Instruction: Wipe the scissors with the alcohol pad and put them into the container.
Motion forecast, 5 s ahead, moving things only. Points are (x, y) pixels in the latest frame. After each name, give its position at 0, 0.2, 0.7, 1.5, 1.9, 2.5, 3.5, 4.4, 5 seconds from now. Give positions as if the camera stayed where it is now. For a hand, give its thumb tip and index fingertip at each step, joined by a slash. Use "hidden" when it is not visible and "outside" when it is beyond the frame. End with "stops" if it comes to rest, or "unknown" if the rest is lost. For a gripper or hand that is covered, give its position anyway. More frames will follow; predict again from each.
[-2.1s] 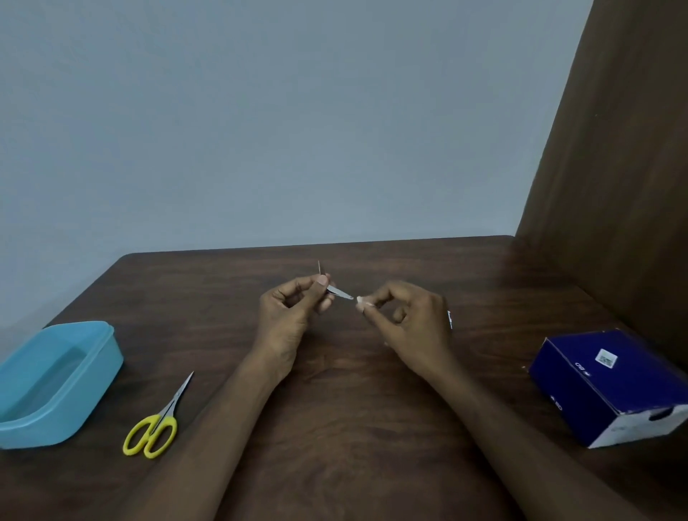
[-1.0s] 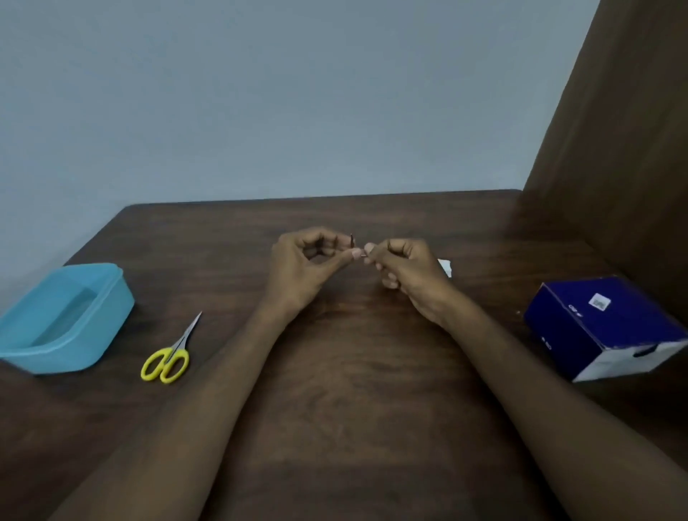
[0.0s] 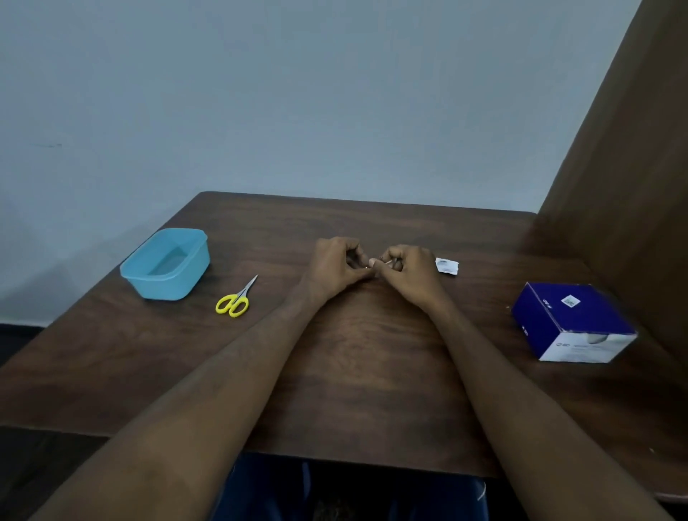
yellow-handled scissors: (239, 298) (239, 298) (239, 298) (239, 298) (239, 298) (239, 298) (292, 283) (366, 267) (365, 262)
white alcohol pad: hidden hidden hidden hidden hidden (273, 246) (375, 263) (390, 255) (398, 247)
metal nail clipper: (375, 265) (373, 265) (369, 260) (165, 234) (173, 259) (171, 262) hidden hidden hidden
left hand: (373, 272)/(359, 268) (363, 278)/(358, 269) (334, 275)/(331, 265) (235, 310)/(205, 290) (234, 308)/(205, 289) (234, 307)/(209, 283) (302, 290)/(282, 293) (375, 273)/(363, 259) (366, 266)/(357, 262)
right hand: (373, 260)/(385, 274) (377, 257)/(386, 270) (377, 247)/(382, 260) (183, 218)/(191, 230) (181, 247)/(192, 248) (271, 249)/(277, 245) (374, 264)/(372, 266) (390, 256)/(389, 254) (397, 248)/(399, 248)

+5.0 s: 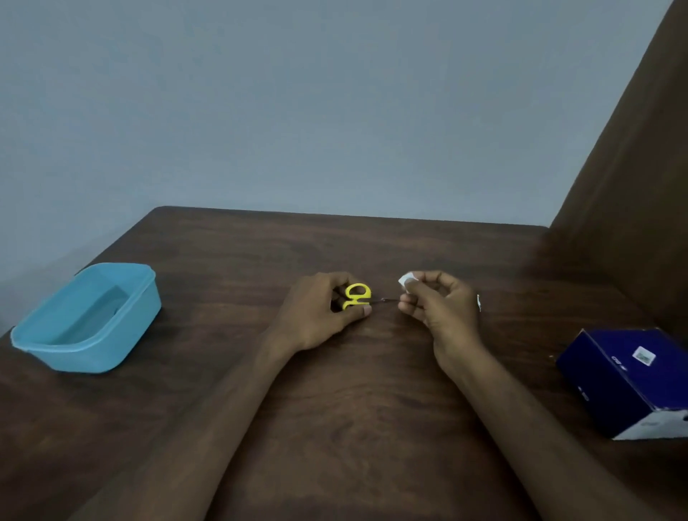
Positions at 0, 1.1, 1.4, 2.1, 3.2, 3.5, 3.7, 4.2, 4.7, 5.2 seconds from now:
yellow-handled scissors: (364, 300) (366, 289) (378, 282) (372, 277) (368, 279) (362, 273) (364, 275) (360, 274) stops
white alcohol pad: (407, 280) (398, 285) (410, 281) hidden (389, 270) (373, 284) (370, 287) (386, 273) (375, 288) (380, 281)
left hand: (368, 308)/(356, 302) (365, 280)/(366, 285) (365, 292)/(368, 290) (360, 288)/(360, 290) (361, 280)/(360, 281) (356, 280)/(358, 283) (358, 281)/(358, 286) (352, 275)/(354, 280) (352, 273)/(352, 277) (350, 270)/(351, 274)
right hand: (406, 282)/(409, 282) (379, 282)/(382, 277) (389, 276)/(392, 277) (385, 273)/(386, 281) (398, 274)/(392, 267) (383, 285)/(378, 280) (373, 293)/(367, 289) (391, 278)/(389, 278) (374, 288)/(374, 282) (388, 295)/(384, 279)

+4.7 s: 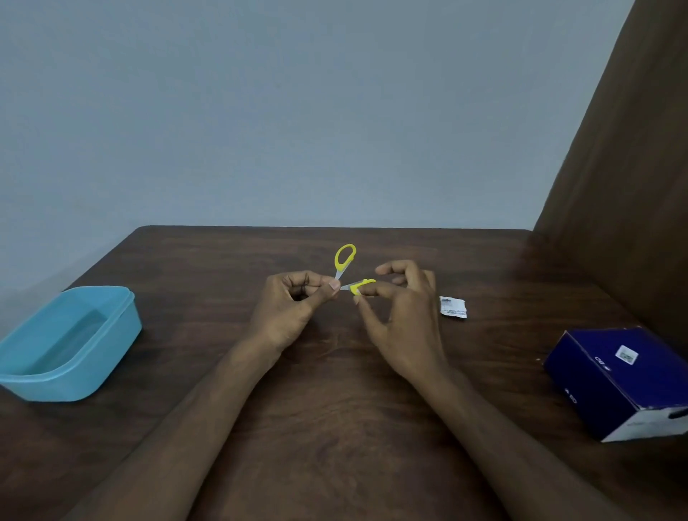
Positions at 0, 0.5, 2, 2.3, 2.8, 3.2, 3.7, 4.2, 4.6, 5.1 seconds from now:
yellow-handled scissors: (342, 280) (341, 280) (358, 293) (355, 291) (362, 300) (365, 305) (364, 300) stops
white alcohol pad: (359, 298) (364, 291) (389, 258) (349, 292) (371, 277) (378, 270) (371, 286) (374, 279) (372, 285) (365, 281)
left hand: (335, 284)/(336, 287) (334, 281)/(335, 285) (350, 291)/(348, 300) (351, 296)/(349, 305) (353, 299)/(351, 304) (357, 304)/(355, 308) (357, 301)/(355, 305) (359, 307)/(356, 309) (357, 306)/(353, 311) (356, 304)/(354, 304)
right hand: (358, 298)/(358, 292) (373, 304)/(368, 288) (399, 265)/(398, 252) (359, 295)/(351, 288) (386, 276)/(382, 274) (397, 270)/(392, 265) (382, 289)/(376, 283) (377, 277)/(375, 278) (385, 287)/(378, 282) (367, 277)/(368, 282)

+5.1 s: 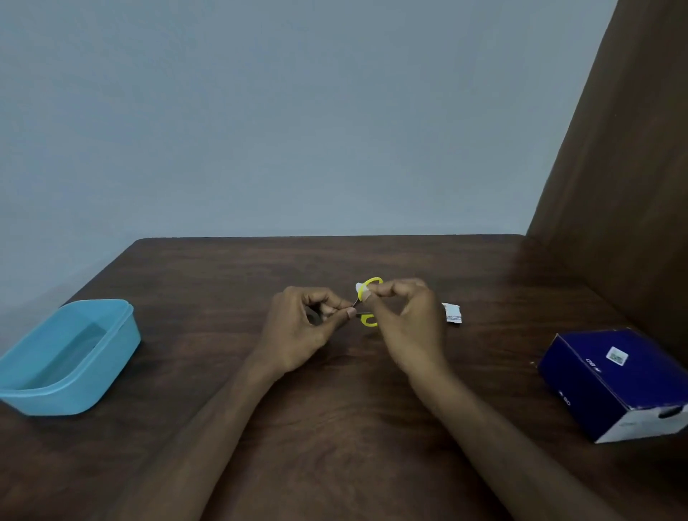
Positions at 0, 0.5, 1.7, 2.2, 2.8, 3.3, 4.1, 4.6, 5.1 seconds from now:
yellow-handled scissors: (360, 306) (358, 303) (352, 292) (350, 289) (363, 295) (355, 299) stops
white alcohol pad: (361, 289) (387, 266) (356, 304) (353, 297) (387, 284) (380, 281) (351, 297) (359, 289) (376, 278)
left hand: (352, 312)/(351, 312) (350, 306)/(347, 310) (345, 296)/(348, 302) (343, 295)/(345, 300) (350, 300)/(349, 296) (350, 313)/(348, 300) (344, 309)/(344, 311) (343, 306)/(342, 307) (345, 306)/(345, 303)
right hand: (363, 285)/(364, 290) (396, 266)/(393, 279) (356, 313)/(352, 312) (362, 303)/(359, 300) (388, 287)/(383, 287) (384, 281)/(384, 283) (363, 303)/(360, 298) (369, 291)/(368, 291) (384, 281)/(386, 282)

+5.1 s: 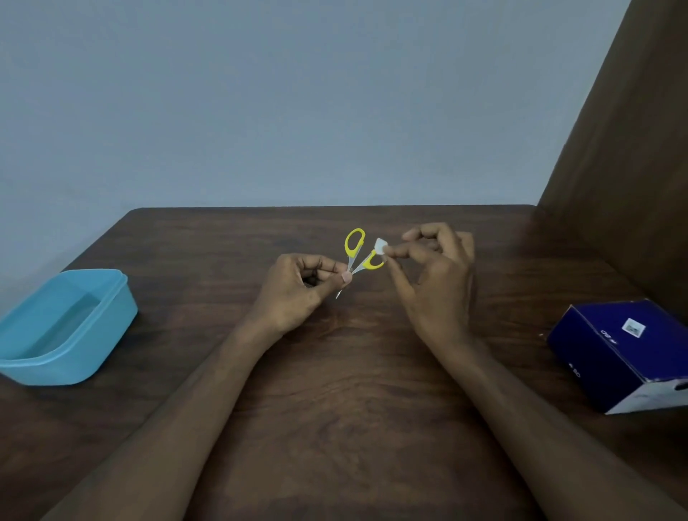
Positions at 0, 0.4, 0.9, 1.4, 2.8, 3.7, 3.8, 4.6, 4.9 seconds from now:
yellow-handled scissors: (355, 266) (354, 266) (356, 270) (353, 262) (365, 287) (370, 276) (367, 275) (360, 262) (352, 264)
white alcohol pad: (381, 247) (378, 258) (381, 270) (370, 260) (365, 270) (373, 263) (377, 249) (380, 243) (373, 253)
left hand: (347, 276)/(347, 274) (346, 276)/(346, 272) (349, 281)/(351, 277) (345, 274)/(346, 272) (354, 294)/(353, 300) (354, 286)/(359, 286) (352, 284)/(356, 282) (346, 274)/(349, 273) (348, 275)/(345, 280)
right hand: (389, 251)/(391, 251) (380, 260)/(383, 258) (378, 274)/(377, 272) (372, 256)/(371, 260) (369, 271)/(373, 269) (377, 261)/(382, 263) (388, 248)/(393, 250) (388, 242)/(390, 249) (378, 254)/(377, 259)

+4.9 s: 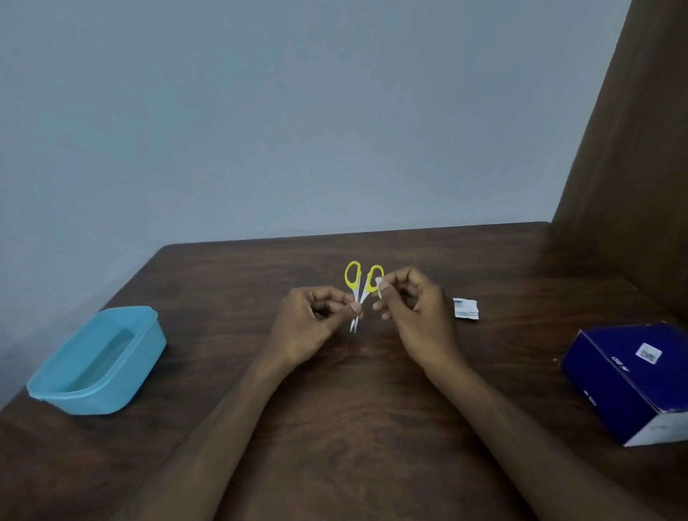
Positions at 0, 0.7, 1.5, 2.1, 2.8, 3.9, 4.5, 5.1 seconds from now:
yellow-handled scissors: (360, 294) (372, 312) (351, 293) (370, 316) (356, 307) (361, 317) (365, 322) (369, 324)
white alcohol pad: (380, 284) (374, 301) (391, 284) (390, 286) (397, 276) (369, 287) (367, 297) (375, 289)
left hand: (356, 305)/(354, 310) (373, 315)/(368, 334) (331, 288)/(333, 292) (365, 320)/(371, 325) (356, 305)/(365, 310) (379, 326)/(342, 330) (384, 336)/(345, 336) (388, 341)/(345, 338)
right hand: (385, 284)/(384, 289) (377, 301)/(377, 306) (398, 282)/(392, 286) (396, 282)/(393, 286) (403, 276)/(403, 277) (385, 288)/(379, 285) (375, 300)/(373, 297) (384, 286)/(384, 285)

